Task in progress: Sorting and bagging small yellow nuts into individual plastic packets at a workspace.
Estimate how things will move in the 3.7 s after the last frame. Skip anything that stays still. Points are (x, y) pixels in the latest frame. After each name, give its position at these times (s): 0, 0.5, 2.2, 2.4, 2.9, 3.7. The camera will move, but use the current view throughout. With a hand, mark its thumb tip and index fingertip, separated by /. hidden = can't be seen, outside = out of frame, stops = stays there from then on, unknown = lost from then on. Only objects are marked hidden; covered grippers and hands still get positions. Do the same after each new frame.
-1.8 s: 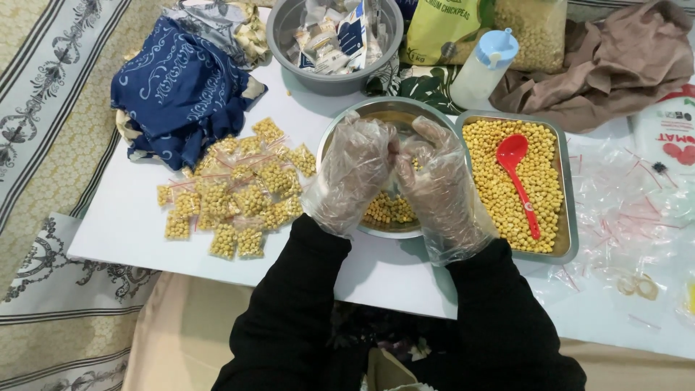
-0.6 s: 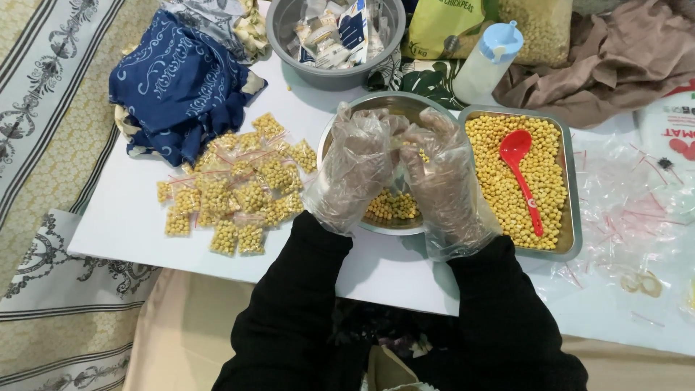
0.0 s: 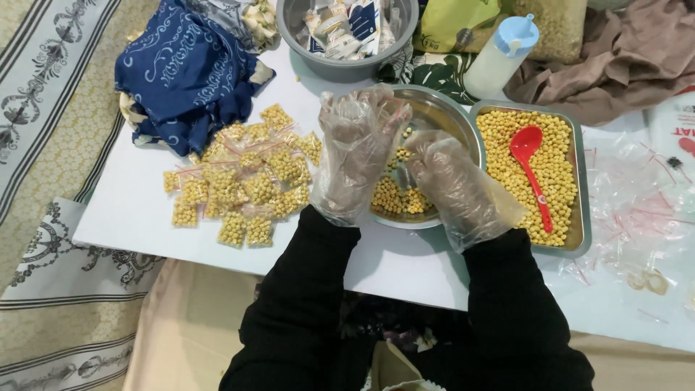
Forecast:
small clear zip packet of yellow nuts: (389, 115) (379, 115) (395, 145) (401, 151) (389, 128) (404, 151)
left hand: (403, 125)/(394, 104) (393, 116)/(384, 105) (404, 142)/(397, 135) (404, 162)/(398, 149) (396, 132)/(387, 111) (410, 159)/(405, 156)
right hand: (401, 160)/(409, 152) (398, 169)/(381, 172) (408, 177)/(406, 171) (402, 142)/(398, 144) (399, 196)/(401, 183) (418, 136)/(405, 129)

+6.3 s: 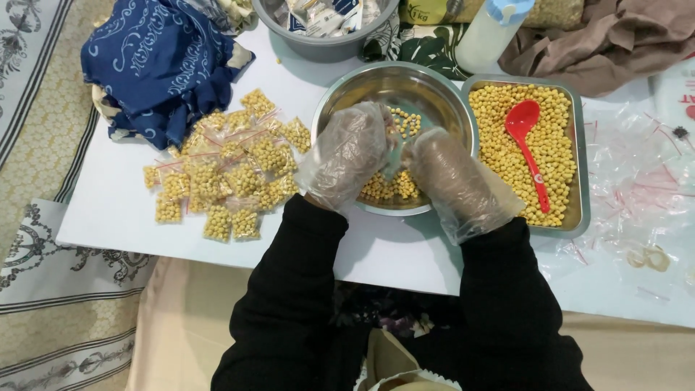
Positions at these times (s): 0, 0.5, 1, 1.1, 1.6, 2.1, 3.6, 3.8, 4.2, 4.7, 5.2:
left hand: (399, 137)/(394, 128) (404, 149)/(396, 131) (395, 135)/(392, 130) (399, 141)/(397, 134) (403, 138)/(399, 123) (395, 145)/(394, 131) (405, 140)/(398, 121) (383, 131)/(382, 112) (401, 142)/(399, 129) (389, 129)/(384, 108) (403, 135)/(395, 124)
right hand: (415, 162)/(410, 154) (402, 145)/(404, 146) (412, 168)/(410, 160) (408, 151)/(413, 154) (395, 176)/(409, 167) (408, 156)/(408, 162) (398, 161)/(403, 166) (443, 157)/(446, 146) (406, 156)/(412, 155) (388, 175)/(401, 162) (411, 170)/(406, 168)

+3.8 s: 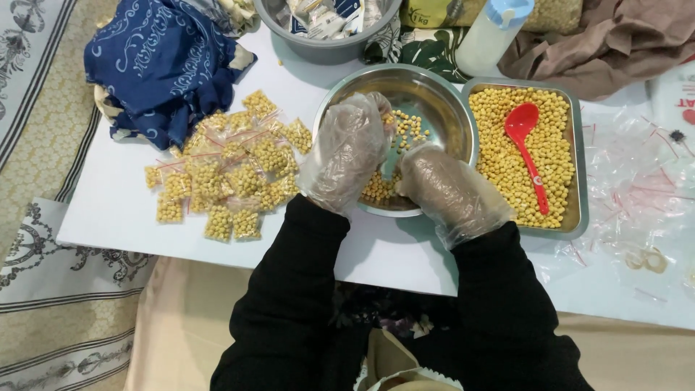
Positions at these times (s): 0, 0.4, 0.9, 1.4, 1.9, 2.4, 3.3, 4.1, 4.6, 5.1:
small clear zip packet of yellow nuts: (388, 121) (399, 138) (388, 122) (392, 131) (402, 139) (407, 134) (409, 137) (403, 133) (406, 135) (411, 140)
left hand: (383, 130)/(382, 112) (400, 142)/(398, 129) (389, 129)/(384, 108) (403, 135)/(395, 123) (406, 149)/(405, 133) (406, 147)/(407, 133) (412, 142)/(411, 131) (410, 113)/(410, 116) (413, 113)/(410, 115) (414, 123)/(411, 125)
right hand: (443, 157)/(446, 146) (406, 156)/(412, 155) (388, 175)/(401, 161) (410, 169)/(406, 168) (398, 133)/(399, 129) (413, 125)/(403, 122) (409, 121)/(411, 115) (410, 134)/(399, 126) (411, 131)/(404, 126) (410, 122)/(409, 126)

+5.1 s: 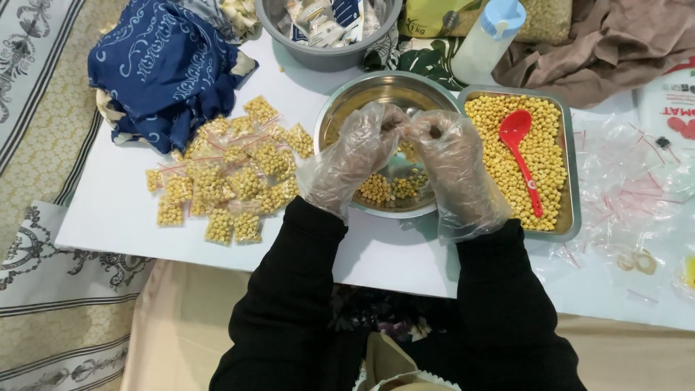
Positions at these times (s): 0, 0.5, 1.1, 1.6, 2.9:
right hand: (406, 125)/(405, 129) (421, 117)/(420, 118) (406, 125)/(405, 128) (411, 123)/(418, 135) (420, 121)/(417, 136)

